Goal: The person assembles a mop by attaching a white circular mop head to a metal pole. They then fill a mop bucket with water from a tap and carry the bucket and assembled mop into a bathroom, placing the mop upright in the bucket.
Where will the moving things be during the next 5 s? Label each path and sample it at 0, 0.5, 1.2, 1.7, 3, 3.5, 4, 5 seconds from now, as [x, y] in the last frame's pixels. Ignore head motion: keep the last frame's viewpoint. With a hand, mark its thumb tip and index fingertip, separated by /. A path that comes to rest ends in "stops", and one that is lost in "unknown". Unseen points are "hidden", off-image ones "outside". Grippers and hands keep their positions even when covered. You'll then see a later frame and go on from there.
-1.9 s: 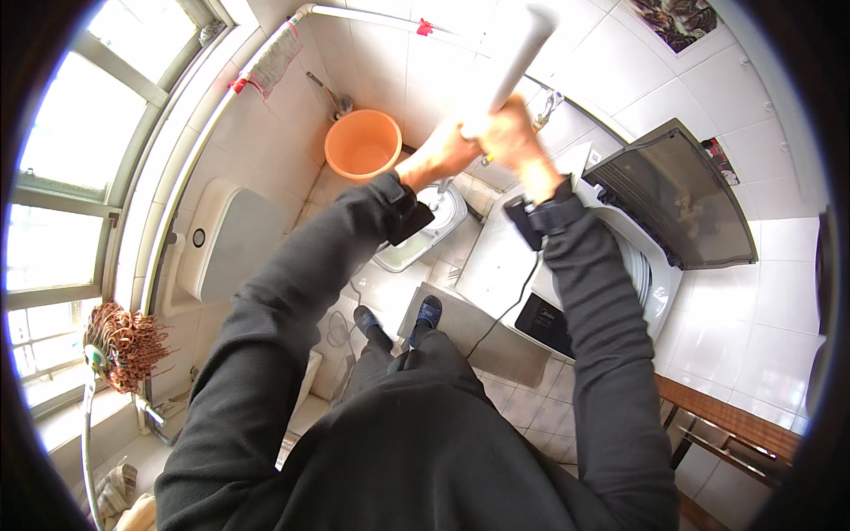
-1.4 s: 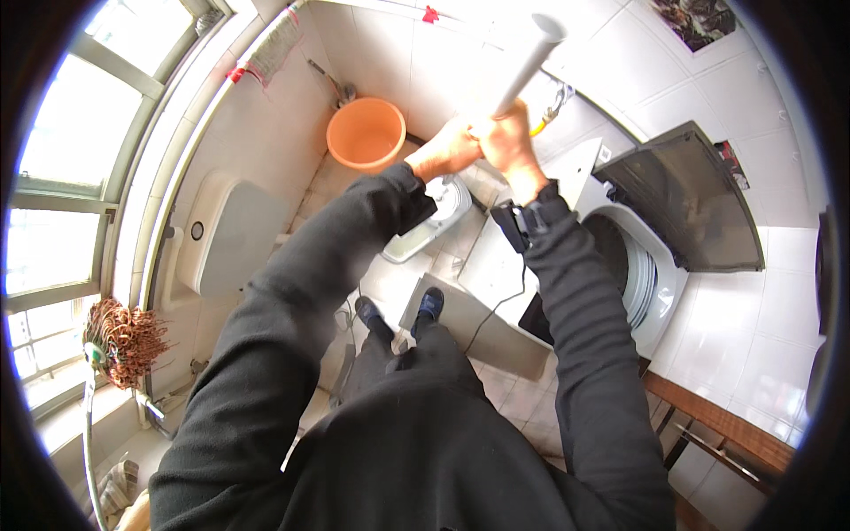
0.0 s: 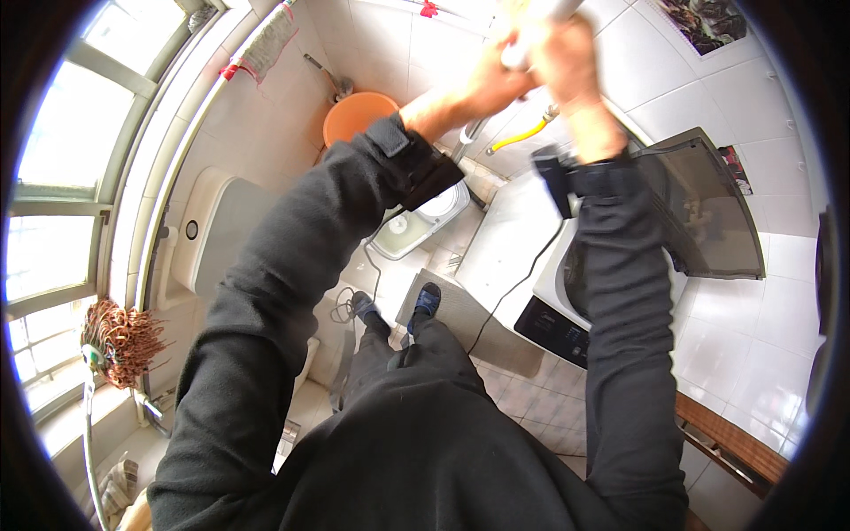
spin mop with metal pole and round white head: [469, 135] [466, 151] [492, 126] [497, 138] [453, 168] [501, 129] [479, 148] [512, 138]
left hand: [535, 84]/[534, 79] [534, 108]/[521, 68] [515, 142]/[502, 132] [632, 65]/[598, 30] [499, 108]/[487, 98] [643, 63]/[609, 23] [573, 91]/[550, 65] [638, 66]/[603, 55]
right hand: [503, 2]/[500, 22] [501, 30]/[487, 35] [514, 37]/[527, 47] unknown

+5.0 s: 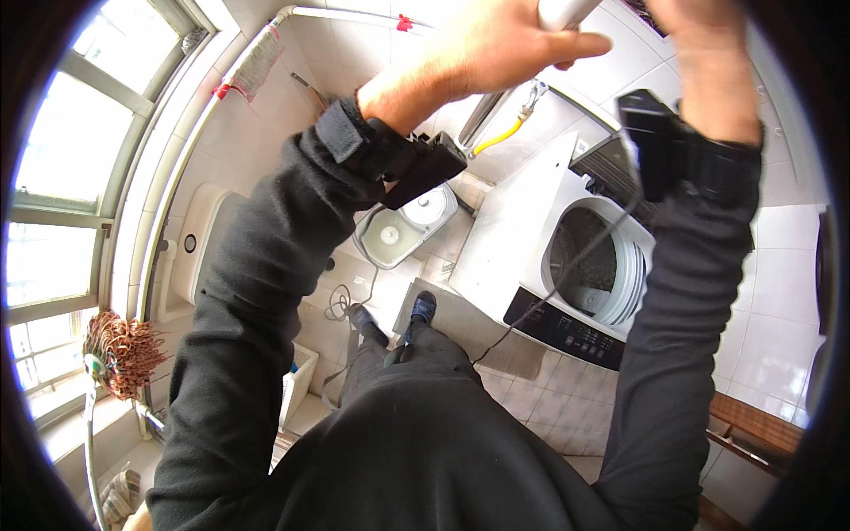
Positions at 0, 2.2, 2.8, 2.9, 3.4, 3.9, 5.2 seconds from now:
spin mop with metal pole and round white head: [471, 129] [458, 134] [441, 141] [454, 130] [436, 156] [451, 119] [442, 136]
left hand: [586, 51]/[556, 47] [583, 61]/[551, 55] [568, 64]/[546, 65] [584, 50]/[559, 28] [503, 116]/[492, 91] [486, 128]/[476, 104] [527, 73]/[506, 75]

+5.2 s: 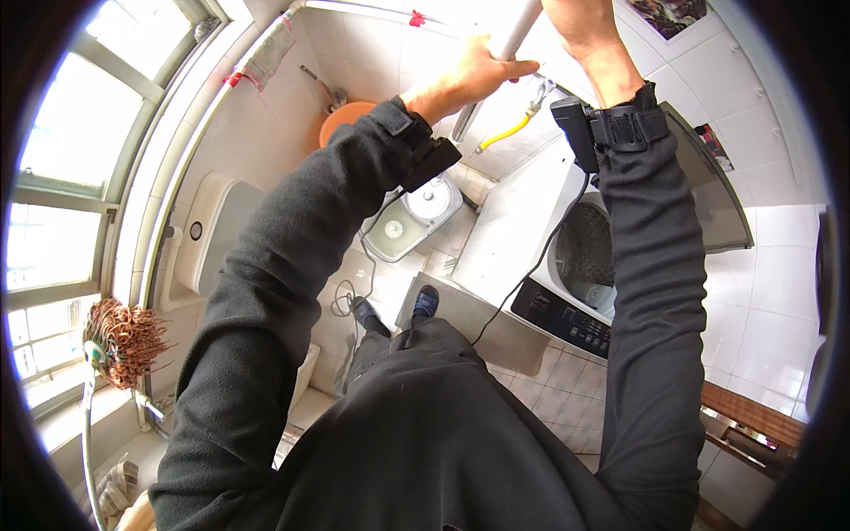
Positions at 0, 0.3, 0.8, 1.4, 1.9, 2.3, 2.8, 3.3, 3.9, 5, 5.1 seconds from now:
spin mop with metal pole and round white head: [461, 127] [458, 129] [459, 129] [458, 132] [453, 136] [456, 143] [457, 148] [459, 140] stops

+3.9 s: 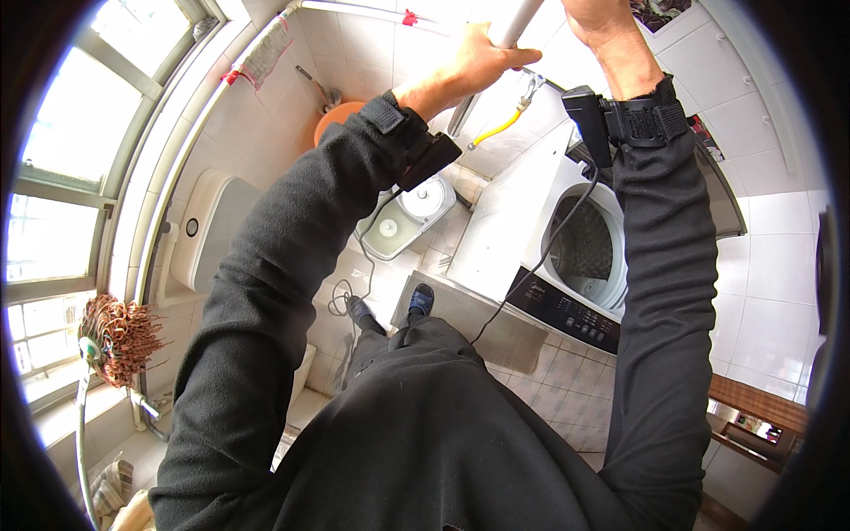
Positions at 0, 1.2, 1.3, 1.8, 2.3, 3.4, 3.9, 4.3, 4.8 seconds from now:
left hand: [542, 62]/[523, 52] [539, 61]/[520, 49] [538, 60]/[520, 49] [538, 60]/[520, 50] [539, 68]/[516, 48] [519, 70]/[513, 69] [531, 66]/[513, 69] [534, 68]/[513, 64] [533, 59]/[514, 61]

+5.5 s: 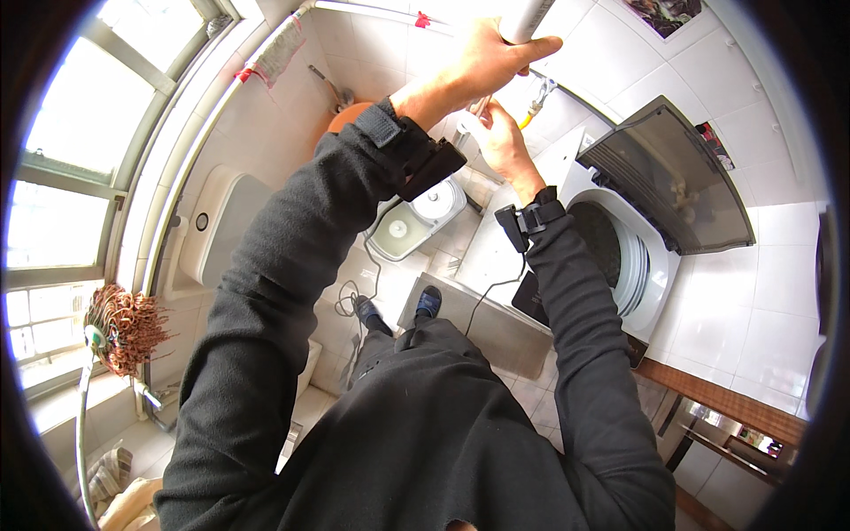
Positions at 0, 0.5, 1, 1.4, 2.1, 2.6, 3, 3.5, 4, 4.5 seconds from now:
left hand: [560, 50]/[534, 53] [538, 63]/[512, 53] [528, 61]/[509, 58] [524, 46]/[509, 49] [528, 38]/[508, 49] [527, 36]/[506, 48] [527, 33]/[508, 45] [530, 30]/[508, 44] stops
right hand: [464, 116]/[468, 109] [467, 102]/[471, 94] [467, 96]/[477, 92] [465, 91]/[477, 86] [462, 91]/[475, 86] [461, 90]/[474, 86] [461, 89]/[475, 85] [466, 92]/[474, 77] stops

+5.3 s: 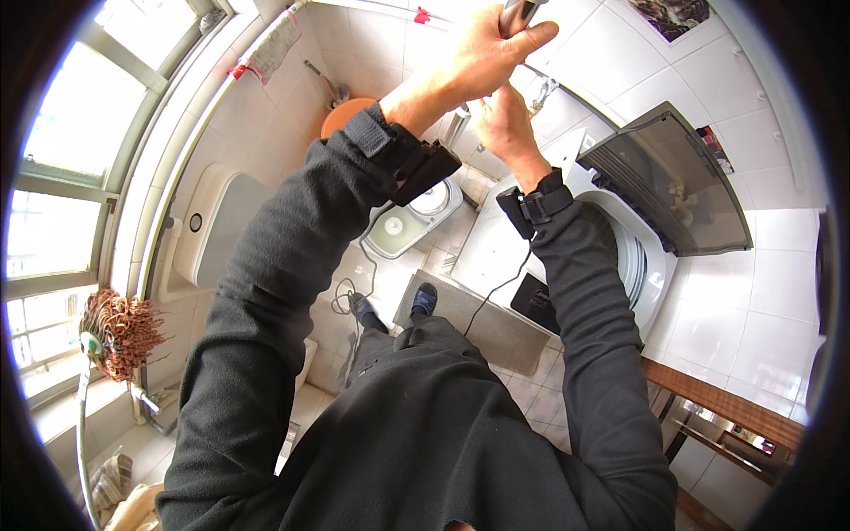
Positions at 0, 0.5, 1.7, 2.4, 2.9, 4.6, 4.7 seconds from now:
spin mop with metal pole and round white head: [462, 114] [463, 112] [480, 97] [361, 304] [187, 332] hidden [281, 398]
left hand: [549, 28]/[522, 45] [550, 25]/[523, 42] outside [216, 263]/[209, 139] [240, 317]/[251, 326] unknown
right hand: [471, 88]/[479, 79] [467, 86]/[481, 81] [476, 39]/[476, 37] [204, 255]/[217, 193] [271, 92]/[267, 80] [463, 207]/[469, 203] [461, 211]/[467, 206]

